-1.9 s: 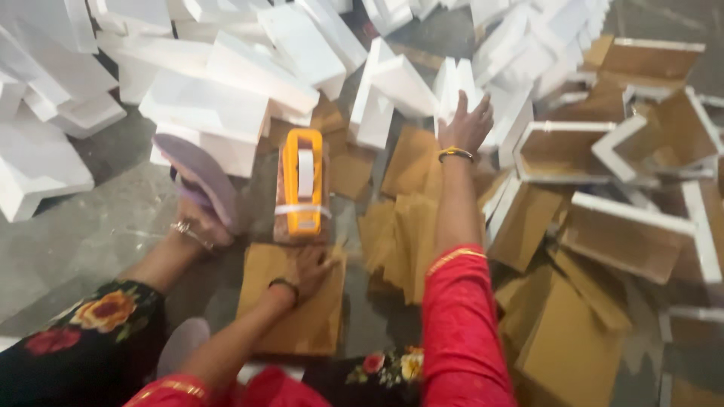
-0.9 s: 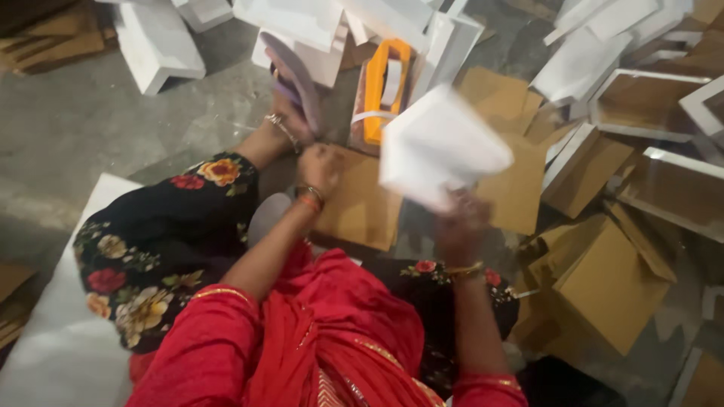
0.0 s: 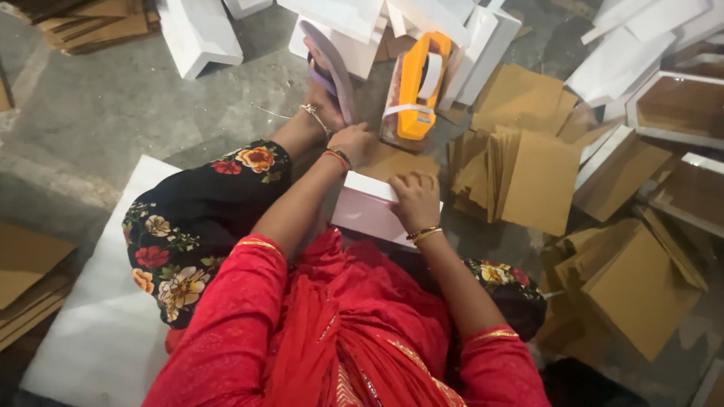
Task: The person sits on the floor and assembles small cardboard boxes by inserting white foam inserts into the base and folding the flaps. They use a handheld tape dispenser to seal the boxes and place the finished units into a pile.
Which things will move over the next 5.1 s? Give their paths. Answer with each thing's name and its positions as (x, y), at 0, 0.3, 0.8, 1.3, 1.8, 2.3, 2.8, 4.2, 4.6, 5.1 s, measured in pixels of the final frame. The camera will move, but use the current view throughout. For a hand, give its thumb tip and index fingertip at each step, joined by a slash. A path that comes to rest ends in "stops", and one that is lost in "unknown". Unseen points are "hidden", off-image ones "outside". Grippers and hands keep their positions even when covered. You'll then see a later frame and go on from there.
white L-shaped foam piece: (379, 209) (376, 210) (378, 209) (396, 202) (398, 203) (392, 203) (355, 212) (405, 189) (395, 200) (398, 184)
brown cardboard sheet: (390, 165) (395, 167) (406, 161) (411, 165) (411, 168) (393, 159) hidden hidden hidden hidden
brown cardboard sheet: (541, 181) (541, 181) (541, 181) (544, 193) (510, 185) (463, 199) (417, 207) (388, 214) (391, 223) (391, 211)
left hand: (367, 156)/(369, 146) (370, 153)/(370, 148) (376, 201)/(383, 180) (382, 194)/(393, 172) (381, 195)/(393, 174) (379, 195)/(389, 173) (383, 183)/(388, 176) (376, 199)/(401, 177) (366, 197)/(371, 163) (364, 195)/(371, 177)
right hand: (388, 206)/(392, 183) (386, 209)/(391, 182) (385, 208)/(393, 163) (495, 195)/(551, 178) (532, 205)/(562, 188) (462, 212)/(469, 208) (410, 232)/(404, 207) (399, 231)/(411, 216) (427, 212)/(426, 199) (419, 199)/(422, 187)

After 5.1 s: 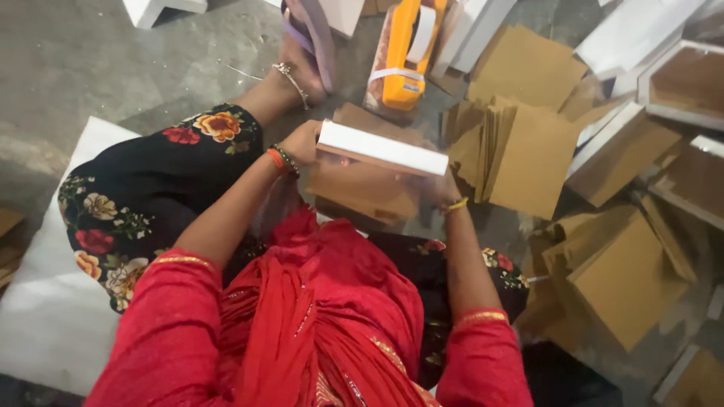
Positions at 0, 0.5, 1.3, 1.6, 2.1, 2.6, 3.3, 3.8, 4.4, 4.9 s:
white L-shaped foam piece: (380, 151) (365, 128) (364, 122) (368, 124) (367, 133) (368, 120) (401, 153) (420, 152) (421, 149) (424, 172)
brown cardboard sheet: (371, 181) (364, 161) (360, 158) (366, 159) (366, 166) (363, 155) (394, 184) (410, 180) (408, 179) (419, 175)
left hand: (343, 163)/(350, 144) (386, 152)/(397, 109) (391, 139)/(395, 117) (390, 142)/(397, 120) (383, 140)/(401, 126) (384, 142)/(397, 123) (367, 152)/(376, 129) (382, 155)/(391, 131) (384, 151)/(384, 136) (389, 150)/(385, 137)
right hand: (403, 168)/(406, 155) (389, 151)/(398, 131) (409, 147)/(411, 159) (411, 147)/(420, 134) (409, 130)/(414, 129) (407, 149)/(413, 131) (440, 80)/(443, 80) (393, 161)/(394, 159) (401, 150)/(400, 151) (408, 147)/(414, 136)

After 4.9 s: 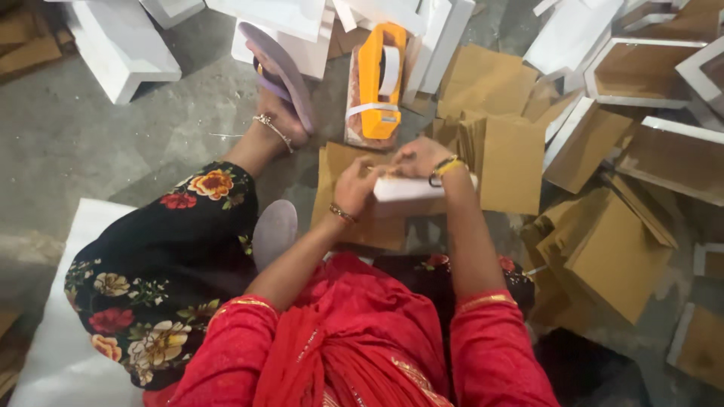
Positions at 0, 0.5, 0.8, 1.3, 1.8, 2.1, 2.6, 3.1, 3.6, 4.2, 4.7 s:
white L-shaped foam piece: (416, 190) (402, 199) (443, 150) (337, 149) (336, 145) (340, 142) (338, 145) (343, 159) (369, 162) (407, 167) (408, 163)
brown cardboard sheet: (436, 172) (442, 192) hidden hidden hidden hidden hidden hidden hidden hidden hidden
brown cardboard sheet: (416, 194) (429, 189) (439, 185) (337, 179) (335, 177) (340, 175) (338, 179) (345, 189) (361, 188) (401, 194) (407, 189)
left hand: (382, 174)/(375, 163) (393, 194)/(389, 165) (401, 192)/(391, 158) (358, 160)/(364, 143) (355, 148)/(362, 136) (359, 155)/(364, 138) (353, 163)/(364, 140) (353, 171)/(370, 155) (344, 159)/(344, 127) (370, 169)/(370, 146) (371, 173)/(372, 155)
right hand: (398, 169)/(401, 158) (406, 215)/(404, 179) (448, 186)/(472, 154) (400, 130)/(396, 130) (390, 154)/(391, 167) (379, 169)/(397, 165) (381, 127)/(383, 129) (388, 161)/(386, 161) (405, 108)/(407, 111) (384, 182)/(379, 183) (380, 185)/(377, 192)

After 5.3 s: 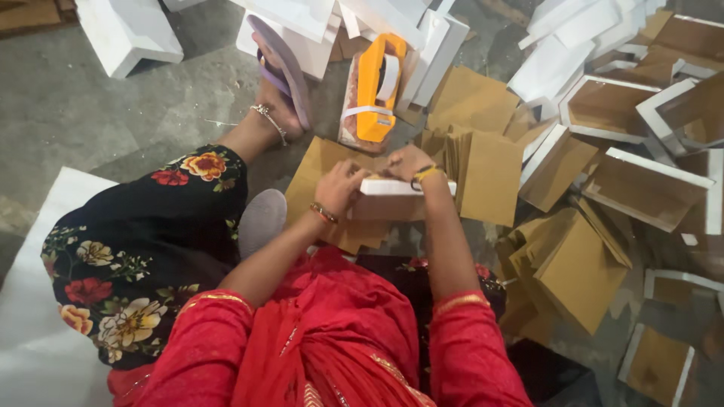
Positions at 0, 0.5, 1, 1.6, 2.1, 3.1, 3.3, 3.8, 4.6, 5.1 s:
white L-shaped foam piece: (425, 57) (425, 57) (425, 57) (424, 48) (462, 111) (332, 222) (331, 222) (358, 196) (354, 197) (306, 214)
brown cardboard sheet: (330, 192) (330, 192) (330, 192) (330, 192) (330, 192) (307, 191) (296, 192) (352, 179) (319, 183) (295, 183)
brown cardboard sheet: (491, 177) (491, 177) (491, 177) (491, 177) (491, 177) (491, 177) (491, 177) (485, 166) (433, 181) (358, 209)
left hand: (358, 187)/(369, 175) (363, 192)/(366, 168) (363, 200)/(365, 184) (357, 193)/(352, 188) (309, 175)/(297, 163) (326, 172)/(330, 147) (344, 184)/(341, 172) (336, 185)/(341, 169) (337, 184)/(342, 168) (345, 180)/(345, 170)
right hand: (385, 170)/(392, 162) (433, 202)/(447, 177) (445, 193)/(449, 181) (418, 85)/(421, 77) (442, 153)/(449, 139) (356, 211)/(360, 190) (352, 212)/(349, 179) (460, 165)/(492, 142) (460, 181)/(466, 170) (375, 232)/(362, 217)

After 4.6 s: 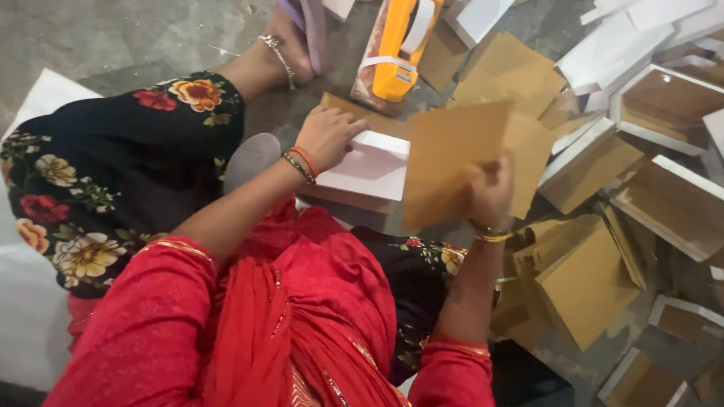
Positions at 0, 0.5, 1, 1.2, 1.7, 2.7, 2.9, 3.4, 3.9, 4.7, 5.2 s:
white L-shaped foam piece: (368, 165) (310, 174) (371, 151) (368, 147) (370, 151) (331, 106) (329, 107) (336, 105) (340, 109) (347, 115) (375, 116)
brown cardboard sheet: (371, 120) (337, 118) hidden hidden hidden hidden hidden hidden hidden hidden hidden
brown cardboard sheet: (456, 165) (374, 178) (342, 177) (347, 178) (350, 179) (329, 142) (327, 144) (334, 143) (339, 146) (338, 148) (375, 149)
left hand: (350, 149)/(359, 132) (359, 146)/(362, 135) (357, 162)/(366, 141) (343, 152)/(367, 137) (337, 159)/(362, 141) (359, 120)/(373, 116) (359, 118)/(374, 115) (360, 117)/(374, 114) (360, 124)/(374, 118) (323, 107)/(339, 96) (339, 125)/(349, 104)
right hand: (482, 170)/(491, 160) (382, 207)/(371, 189) (348, 204)/(354, 171) (377, 187)/(387, 178) (392, 154)/(397, 139) (418, 69)/(419, 72) (414, 83)/(410, 94) (382, 135)/(391, 125) (399, 115)/(404, 115) (373, 147)/(385, 132) (420, 77)/(429, 80)

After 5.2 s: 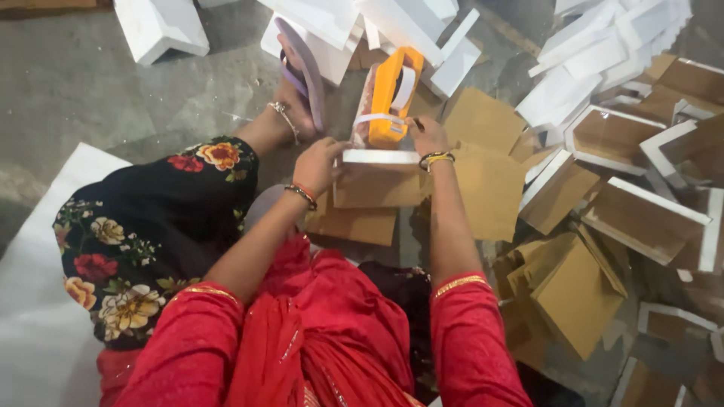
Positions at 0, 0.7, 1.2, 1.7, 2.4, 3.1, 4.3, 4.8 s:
white L-shaped foam piece: (381, 158) (403, 181) (410, 181) (410, 177) (414, 192) (404, 125) (340, 150) (345, 157)
brown cardboard sheet: (379, 185) (390, 207) (399, 208) (397, 206) (397, 210) (401, 160) (337, 183) (341, 189)
left hand: (343, 167)/(351, 148) (364, 180)/(371, 163) (373, 183)/(380, 161) (366, 186)/(375, 164) (366, 184)/(373, 175) (371, 159)/(364, 134) (351, 156)/(367, 145) (350, 160)/(367, 157)
right hand: (409, 119)/(417, 121) (403, 106)/(402, 115) (381, 189)/(386, 200) (406, 157)/(411, 161) (391, 159)/(397, 158) (434, 179)/(442, 164) (370, 167)/(383, 158) (386, 168)/(382, 162)

